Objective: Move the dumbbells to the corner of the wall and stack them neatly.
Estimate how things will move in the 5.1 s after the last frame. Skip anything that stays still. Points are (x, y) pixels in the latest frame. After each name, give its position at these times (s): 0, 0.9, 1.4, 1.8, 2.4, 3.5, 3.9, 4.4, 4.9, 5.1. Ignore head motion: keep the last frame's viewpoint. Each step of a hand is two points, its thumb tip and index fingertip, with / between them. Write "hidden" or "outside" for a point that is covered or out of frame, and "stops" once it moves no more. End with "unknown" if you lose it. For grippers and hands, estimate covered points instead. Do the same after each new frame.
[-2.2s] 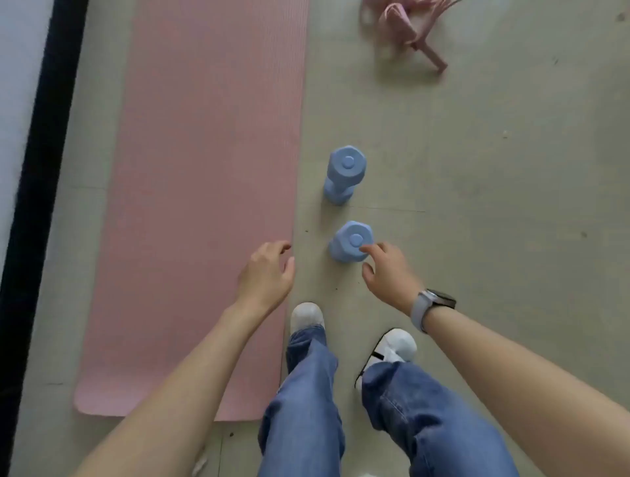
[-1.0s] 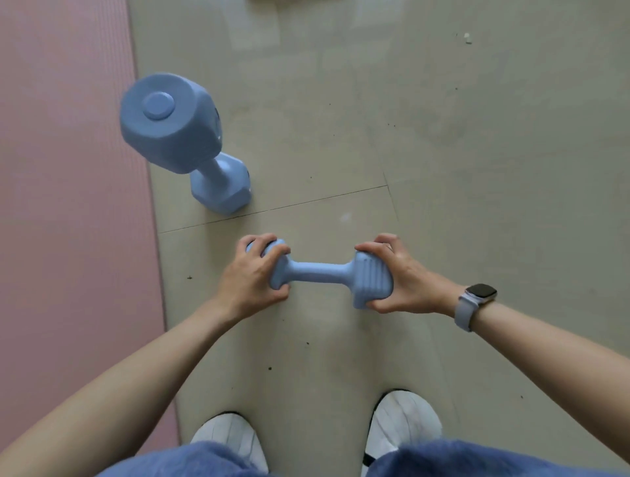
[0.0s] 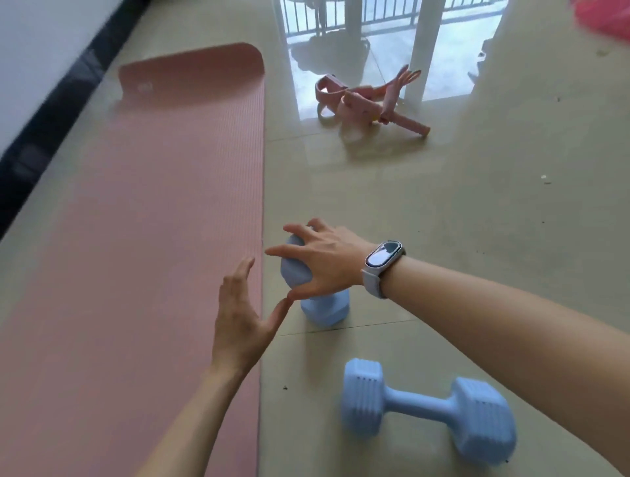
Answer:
light blue dumbbell: (421, 406) (421, 406) (421, 406) (416, 407) (463, 432) hidden hidden outside outside outside
light blue dumbbell: (315, 280) (397, 311) (394, 313) (388, 321) (372, 338) hidden hidden outside outside outside
left hand: (294, 297)/(249, 258) (368, 311)/(370, 276) (371, 318)/(366, 287) (380, 329)/(368, 311) (400, 336)/(383, 336) unknown
right hand: (287, 292)/(267, 246) (448, 346)/(438, 290) (454, 329)/(442, 300) (415, 459)/(417, 425) (441, 429)/(445, 417) unknown

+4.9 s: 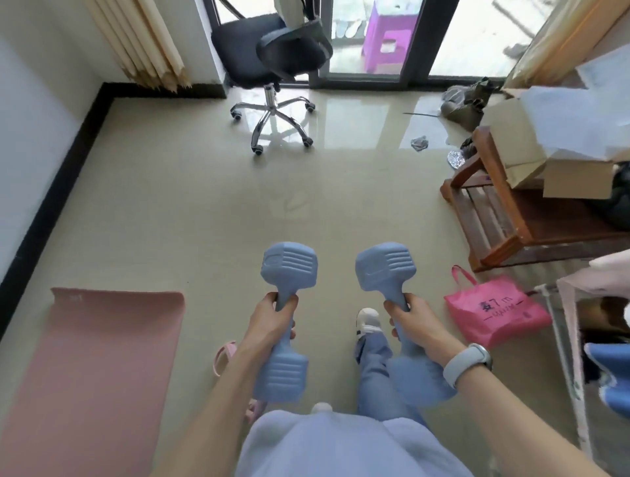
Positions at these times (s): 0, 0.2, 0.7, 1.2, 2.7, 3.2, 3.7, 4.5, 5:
light blue dumbbell: (402, 317) (389, 222) (293, 107) (180, 28) (123, 86) (149, 112) (143, 109) stops
light blue dumbbell: (283, 318) (290, 246) (232, 160) (134, 84) (85, 97) (124, 124) (128, 126) (131, 124) (113, 94)
left hand: (295, 295)/(293, 303) (298, 220)/(296, 228) (227, 132)/(230, 139) (122, 55)/(127, 63) (84, 83)/(83, 88) (122, 112)/(123, 116) (126, 114)/(127, 117) (124, 102)/(126, 106) (101, 83)/(100, 80)
right hand: (386, 304)/(389, 311) (375, 219)/(378, 224) (283, 116)/(287, 117) (175, 39)/(178, 39) (122, 89)/(125, 92) (148, 114)/(150, 116) (145, 108)/(150, 111) (125, 102)/(134, 103) (105, 85)/(112, 77)

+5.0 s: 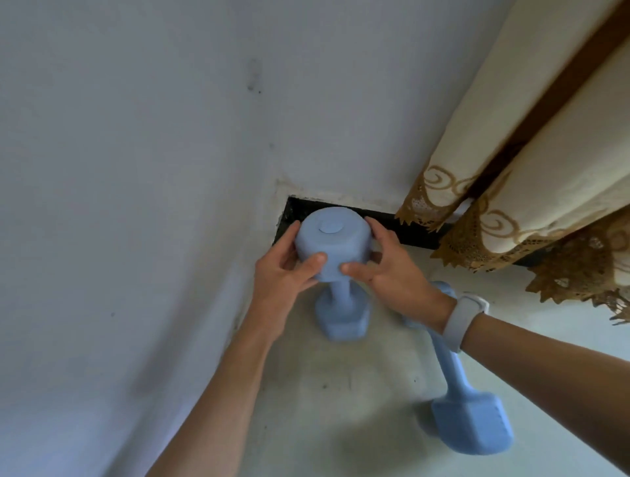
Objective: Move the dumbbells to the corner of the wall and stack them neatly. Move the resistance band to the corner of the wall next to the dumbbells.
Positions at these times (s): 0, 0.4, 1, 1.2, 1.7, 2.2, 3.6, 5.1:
light blue dumbbell: (451, 366) (451, 366) (451, 366) (454, 362) (428, 384) (436, 379) (454, 271) hidden
light blue dumbbell: (338, 273) (327, 232) stops
left hand: (323, 256)/(309, 226) (322, 226)/(299, 192) (368, 332)/(351, 303) (389, 340)/(375, 311) (397, 350)/(380, 302) (396, 340)/(383, 306) (436, 298)/(407, 220) unknown
right hand: (336, 263)/(359, 214) (332, 242)/(350, 192) (459, 346)/(469, 335) (435, 354)/(437, 352) (419, 372)/(410, 375) (420, 313)/(405, 314) (457, 265)/(460, 230) unknown

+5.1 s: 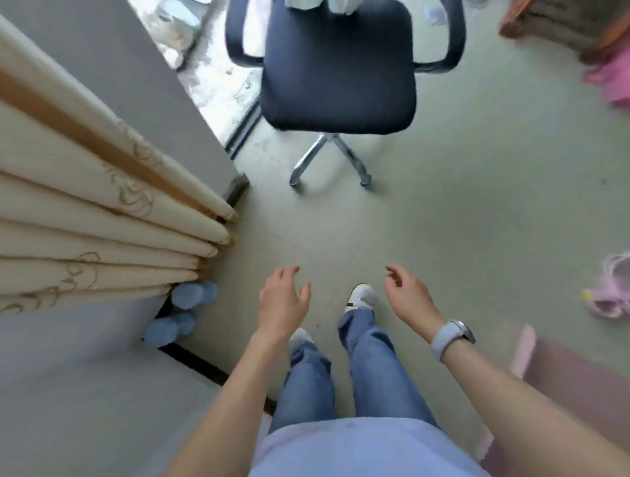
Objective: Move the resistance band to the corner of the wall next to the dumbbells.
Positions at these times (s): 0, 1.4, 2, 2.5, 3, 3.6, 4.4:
pink pedal resistance band: (608, 290) (608, 290) (608, 290) (613, 288) outside outside outside
left hand: (306, 279)/(296, 264) outside outside outside outside outside outside
right hand: (389, 276)/(384, 265) outside outside outside outside outside outside

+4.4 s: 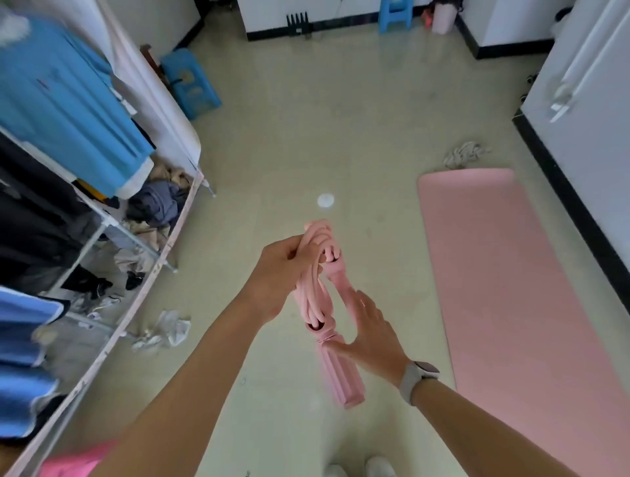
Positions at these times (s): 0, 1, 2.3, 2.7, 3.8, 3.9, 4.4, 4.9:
pink pedal resistance band: (323, 300) outside hidden hidden hidden hidden hidden hidden
left hand: (315, 246)/(329, 251) (423, 415)/(404, 377) unknown
right hand: (322, 343)/(344, 282) outside unknown

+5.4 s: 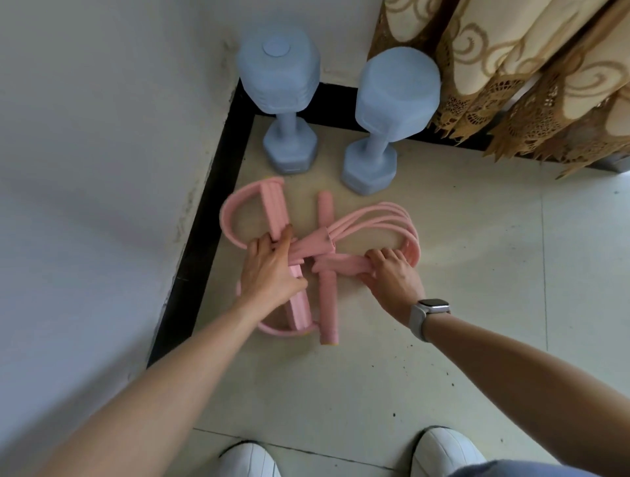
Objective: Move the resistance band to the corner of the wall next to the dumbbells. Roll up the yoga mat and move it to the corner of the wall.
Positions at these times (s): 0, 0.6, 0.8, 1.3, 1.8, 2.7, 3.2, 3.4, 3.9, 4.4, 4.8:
pink pedal resistance band: (317, 254) (324, 228) (324, 228) (324, 228) hidden hidden hidden hidden hidden hidden hidden
left hand: (300, 276)/(287, 222) (289, 262)/(279, 214) (327, 228)/(299, 158) unknown
right hand: (360, 272)/(368, 259) (386, 273)/(393, 230) (589, 232)/(582, 175) unknown

